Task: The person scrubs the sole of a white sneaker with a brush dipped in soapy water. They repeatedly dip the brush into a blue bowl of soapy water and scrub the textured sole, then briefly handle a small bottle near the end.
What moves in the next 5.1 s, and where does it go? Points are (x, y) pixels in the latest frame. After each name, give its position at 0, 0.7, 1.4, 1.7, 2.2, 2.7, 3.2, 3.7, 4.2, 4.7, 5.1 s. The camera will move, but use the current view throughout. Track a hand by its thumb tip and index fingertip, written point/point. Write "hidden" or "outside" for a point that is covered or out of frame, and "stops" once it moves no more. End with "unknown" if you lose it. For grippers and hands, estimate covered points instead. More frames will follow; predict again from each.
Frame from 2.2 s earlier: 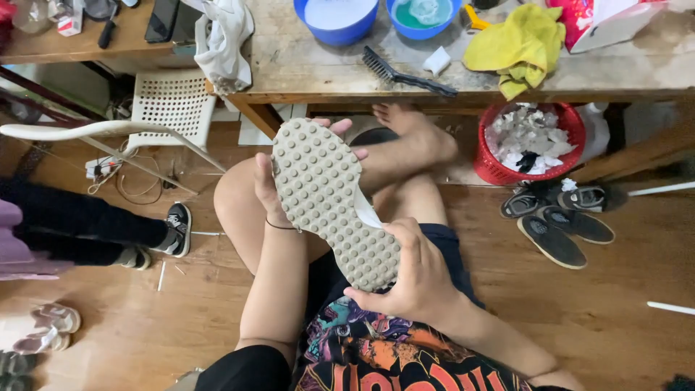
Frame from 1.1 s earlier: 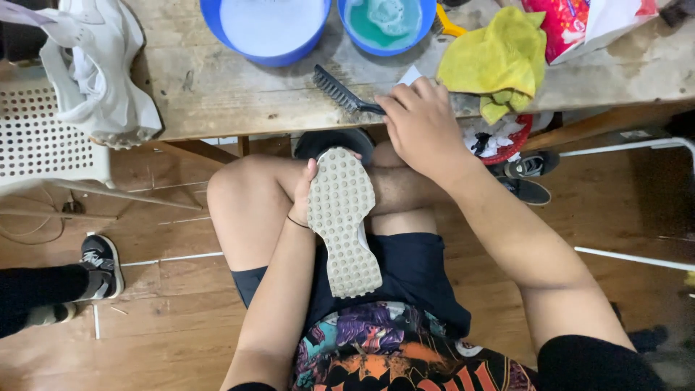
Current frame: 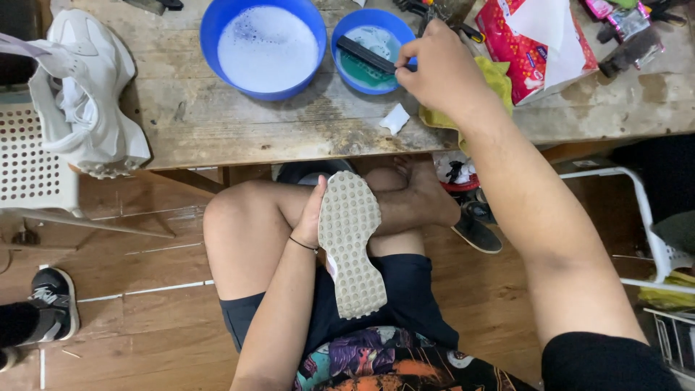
white sneaker with studded sole: (351, 244) (340, 246) (338, 310) (328, 331) (334, 363) outside outside (260, 348) (199, 296) (215, 294) (275, 332)
black scrub brush: (395, 68) (405, 105) (355, 216) (348, 256) (365, 287) (377, 348) (339, 345) (230, 292) (151, 234) (173, 242) (294, 232)
left hand: (316, 148)/(361, 147) (316, 157)/(353, 161) (302, 217)/(337, 220) (291, 231)/(343, 238) (293, 269)/(348, 271) (302, 310)/(372, 361) (279, 306)/(349, 334) (205, 282)/(263, 271) (158, 252)/(214, 237) (175, 245)/(222, 236) (224, 264)/(279, 251)
right hand: (398, 66)/(400, 71) (396, 117)/(392, 103) (334, 267)/(352, 217) (331, 310)/(356, 257) (351, 335)/(368, 278) outside/(379, 333) outside/(349, 325) (232, 333)/(247, 281) (145, 281)/(178, 242) (170, 284)/(192, 244) (285, 299)/(293, 254)

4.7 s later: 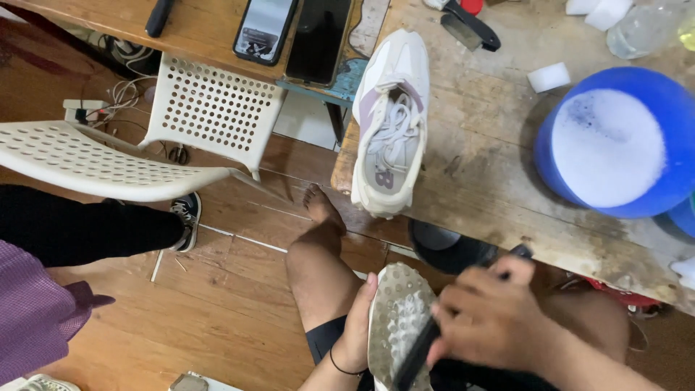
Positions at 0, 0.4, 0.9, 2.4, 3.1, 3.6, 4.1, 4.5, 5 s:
white sneaker with studded sole: (402, 345) outside outside outside outside outside outside outside outside
black scrub brush: (441, 324) (587, 381) outside (620, 109) outside (684, 149) outside outside outside
left hand: (371, 273)/(416, 283) (441, 336)/(489, 340) outside (417, 355)/(467, 344) (429, 345)/(473, 336) (442, 361)/(491, 350) (477, 353)/(524, 358) (493, 365)/(538, 370) (498, 353)/(546, 365)
right hand: (421, 362)/(443, 323) outside outside (634, 117)/(635, 110) outside outside outside outside unknown

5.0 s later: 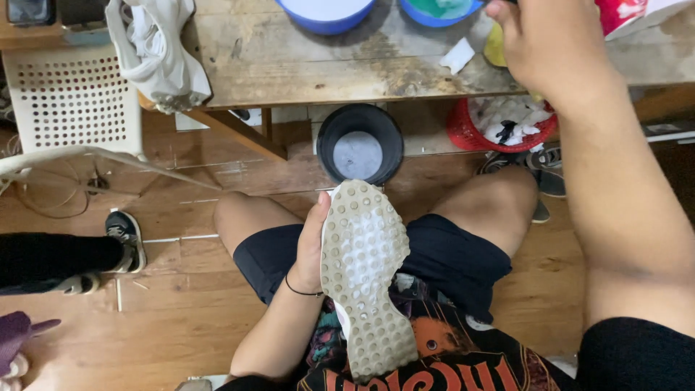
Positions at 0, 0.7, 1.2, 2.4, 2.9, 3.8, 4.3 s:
white sneaker with studded sole: (365, 279) (387, 285) (381, 289) (381, 289) (381, 296) (385, 286) (384, 287)
black scrub brush: (457, 40) (428, 149) (412, 235) (410, 199) (409, 243) (428, 233) (431, 276)
left hand: (330, 193)/(380, 191) (346, 197)/(401, 206) (355, 194)/(406, 209) (358, 197)/(405, 200) (360, 196)/(410, 209) (359, 196)/(411, 204) (349, 202)/(396, 202)

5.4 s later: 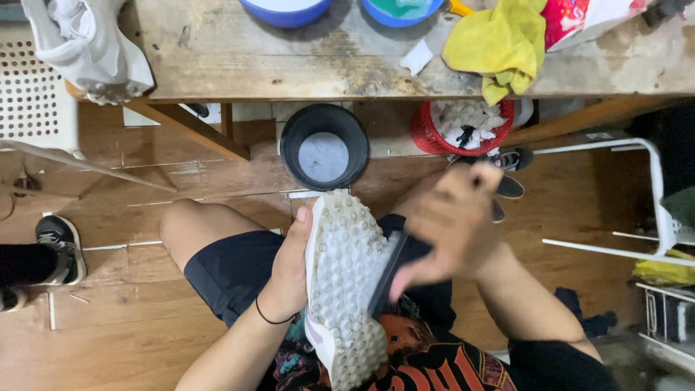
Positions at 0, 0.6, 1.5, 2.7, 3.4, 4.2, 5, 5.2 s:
black scrub brush: (410, 239) (419, 186) (424, 147) (422, 212) (437, 171) (375, 250) (396, 176) (394, 174)
left hand: (308, 206)/(346, 192) (317, 203)/(369, 205) (320, 206)/(369, 203) (332, 206)/(377, 214) (314, 210)/(367, 206) (293, 208)/(347, 210) (298, 208)/(354, 203) (306, 211)/(360, 208)
right hand: (395, 278)/(426, 222) (402, 275)/(430, 198) (400, 258)/(420, 175) (409, 268)/(442, 189) (406, 272)/(437, 188) (354, 307)/(391, 230) (344, 249)/(393, 198) (352, 254)/(394, 191)

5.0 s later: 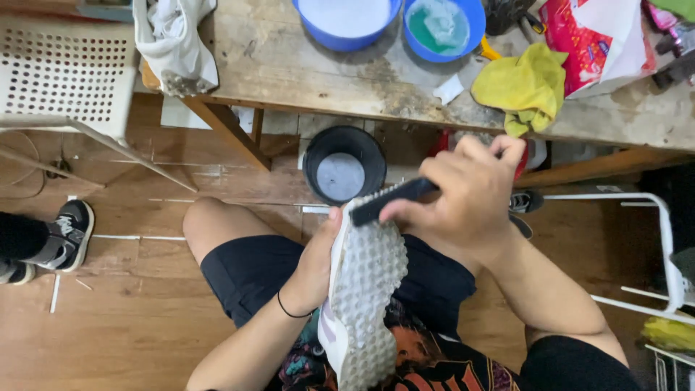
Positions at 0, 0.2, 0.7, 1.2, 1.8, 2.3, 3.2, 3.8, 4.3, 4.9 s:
white sneaker with studded sole: (362, 296) (363, 298) (364, 301) (363, 304) (362, 296) (367, 291) (360, 291) (357, 283) (329, 283) (321, 268)
black scrub brush: (429, 185) (427, 183) (420, 173) (402, 206) (398, 236) (407, 211) (408, 257) (436, 103) outside (377, 2)
left hand: (334, 207)/(381, 211) (340, 211)/(387, 217) (348, 210)/(391, 226) (347, 208)/(388, 224) (343, 208)/(384, 213) (357, 205)/(395, 212) (335, 207)/(383, 216) (325, 204)/(374, 209) (288, 203)/(339, 201) (282, 197)/(336, 197)
right hand: (378, 241)/(422, 207) (383, 248)/(423, 201) (387, 257)/(423, 190) (379, 267)/(415, 195) (367, 302)/(408, 228) (381, 285)/(427, 223) (378, 297)/(421, 245) (392, 123)/(437, 105) outside (384, 1)/(381, 6)

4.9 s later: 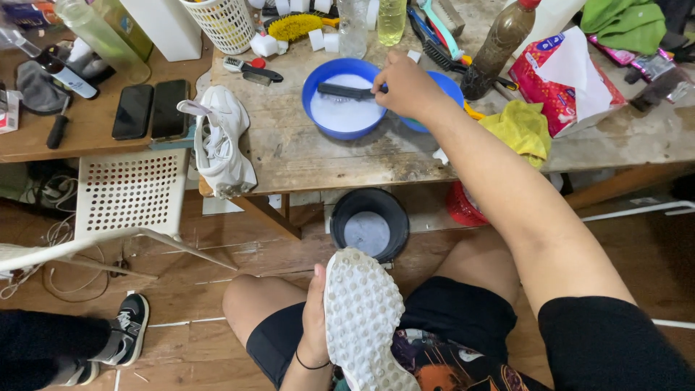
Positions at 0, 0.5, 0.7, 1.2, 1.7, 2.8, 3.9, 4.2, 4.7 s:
white sneaker with studded sole: (362, 329) (361, 330) (362, 332) (367, 337) (369, 333) (387, 345) (411, 352) stops
black scrub brush: (371, 93) (374, 75) (383, 73) (396, 90) (451, 105) (472, 100) (441, 223) (428, 266) (443, 239)
left hand: (317, 268)/(365, 259) (316, 267)/(366, 261) (318, 269)/(368, 261) (324, 272)/(371, 265) (331, 267)/(377, 262) (336, 277)/(397, 264) (380, 281)/(422, 280) (374, 280)/(416, 280) (380, 284)/(426, 286)
right hand: (377, 92)/(375, 95) (387, 83)/(379, 74) (401, 79)/(388, 75) (417, 94)/(405, 87) (461, 107)/(455, 105) (472, 105)/(472, 98) (434, 269)/(443, 229) (429, 287)/(436, 242) (438, 289)/(443, 243)

